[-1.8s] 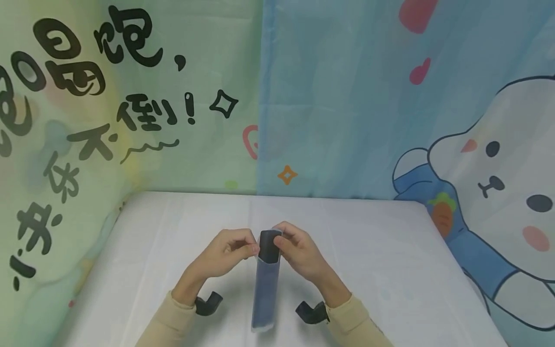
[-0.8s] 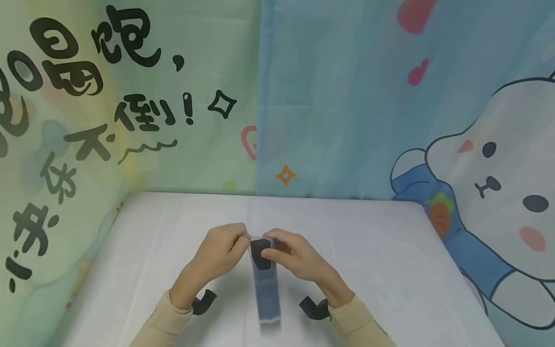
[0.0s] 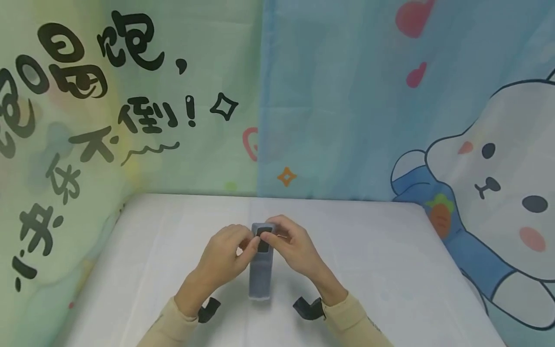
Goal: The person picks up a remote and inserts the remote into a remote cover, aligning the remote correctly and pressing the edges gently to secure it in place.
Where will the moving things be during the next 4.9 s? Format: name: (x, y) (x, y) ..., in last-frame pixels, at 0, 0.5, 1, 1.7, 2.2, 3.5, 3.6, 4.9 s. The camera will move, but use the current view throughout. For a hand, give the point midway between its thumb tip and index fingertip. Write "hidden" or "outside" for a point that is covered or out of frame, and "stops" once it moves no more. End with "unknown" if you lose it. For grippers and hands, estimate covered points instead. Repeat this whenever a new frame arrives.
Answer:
black remote control: (261, 261) (254, 253) (250, 257) (255, 267) (257, 261) (269, 290) (269, 283) (252, 245)
translucent bluish remote cover: (261, 263) (254, 255) (250, 259) (255, 269) (257, 262) (269, 291) (269, 285) (252, 247)
left hand: (272, 237) (280, 241) (278, 240) (282, 240) (284, 237) (270, 260) (270, 259) (273, 237)
right hand: (281, 229) (278, 229) (284, 237) (290, 238) (286, 236) (282, 251) (282, 249) (272, 223)

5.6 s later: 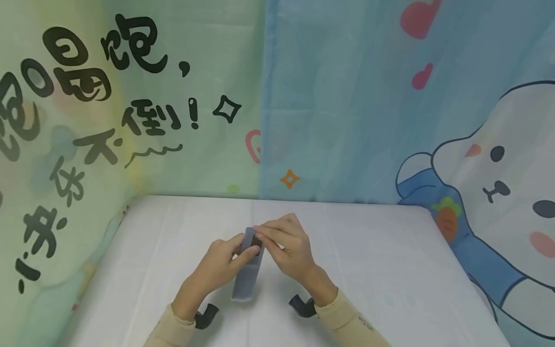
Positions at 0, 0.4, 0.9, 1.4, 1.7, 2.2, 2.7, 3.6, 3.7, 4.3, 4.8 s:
black remote control: (248, 264) (250, 260) (257, 260) (255, 258) (247, 250) (250, 248) (251, 244) (243, 241) (241, 239) (249, 238) (260, 235)
translucent bluish remote cover: (248, 266) (250, 262) (257, 262) (255, 260) (248, 252) (250, 250) (251, 246) (243, 243) (241, 241) (249, 240) (260, 237)
left hand: (274, 245) (276, 244) (284, 239) (277, 231) (266, 220) (270, 216) (270, 215) (260, 213) (258, 213) (264, 215) (272, 257)
right hand: (275, 228) (278, 226) (283, 226) (288, 232) (284, 259) (285, 268) (284, 261) (272, 257) (272, 256) (272, 250) (284, 248)

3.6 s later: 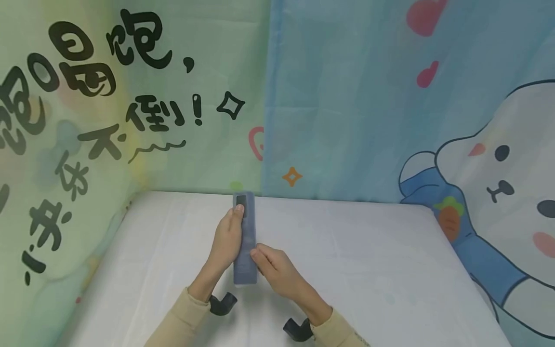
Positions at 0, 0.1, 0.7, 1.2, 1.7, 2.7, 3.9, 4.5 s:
black remote control: (245, 238) (244, 236) (252, 234) (263, 232) (264, 230) (272, 223) (271, 237) (273, 235)
translucent bluish remote cover: (245, 240) (244, 238) (252, 236) (263, 234) (264, 232) (272, 225) (271, 239) (273, 237)
left hand: (263, 210) (261, 210) (267, 212) (274, 254) (271, 245) (284, 239) (286, 279) (285, 279)
right hand: (275, 254) (274, 253) (275, 247) (287, 245) (278, 247) (284, 236) (301, 243) (306, 234)

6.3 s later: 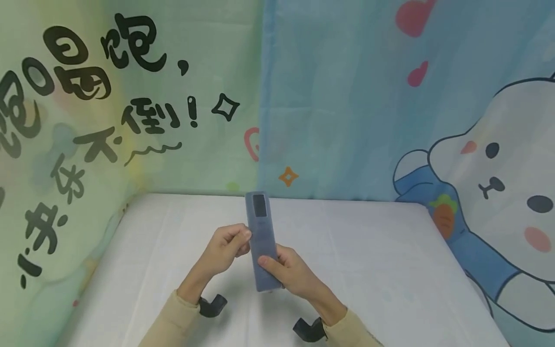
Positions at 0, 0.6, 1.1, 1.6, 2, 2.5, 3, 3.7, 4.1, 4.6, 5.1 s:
black remote control: (263, 241) (262, 253) (257, 256) (261, 245) (258, 245) (259, 255) (261, 259) (262, 252) (262, 256) (262, 252) (265, 260)
translucent bluish remote cover: (263, 243) (262, 255) (257, 258) (261, 247) (258, 246) (259, 257) (261, 261) (262, 254) (262, 258) (262, 254) (265, 262)
left hand: (267, 236) (268, 236) (259, 231) (276, 232) (280, 234) (288, 242) (292, 251) (290, 244) (291, 247) (291, 244) (285, 257)
right hand: (278, 253) (276, 262) (275, 267) (276, 253) (291, 239) (293, 235) (298, 228) (298, 220) (295, 222) (289, 237) (288, 243)

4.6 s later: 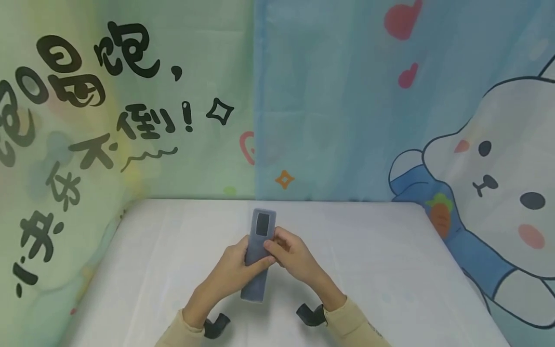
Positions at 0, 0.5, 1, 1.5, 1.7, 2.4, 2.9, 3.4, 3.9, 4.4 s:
black remote control: (258, 254) (262, 262) (267, 254) (266, 242) (265, 242) (259, 250) (258, 249) (260, 246) (263, 240) (264, 246)
translucent bluish remote cover: (258, 256) (262, 264) (267, 256) (266, 243) (265, 242) (259, 250) (258, 249) (260, 246) (263, 240) (264, 246)
left hand: (288, 246) (281, 259) (267, 257) (273, 253) (273, 248) (271, 241) (272, 244) (276, 242) stops

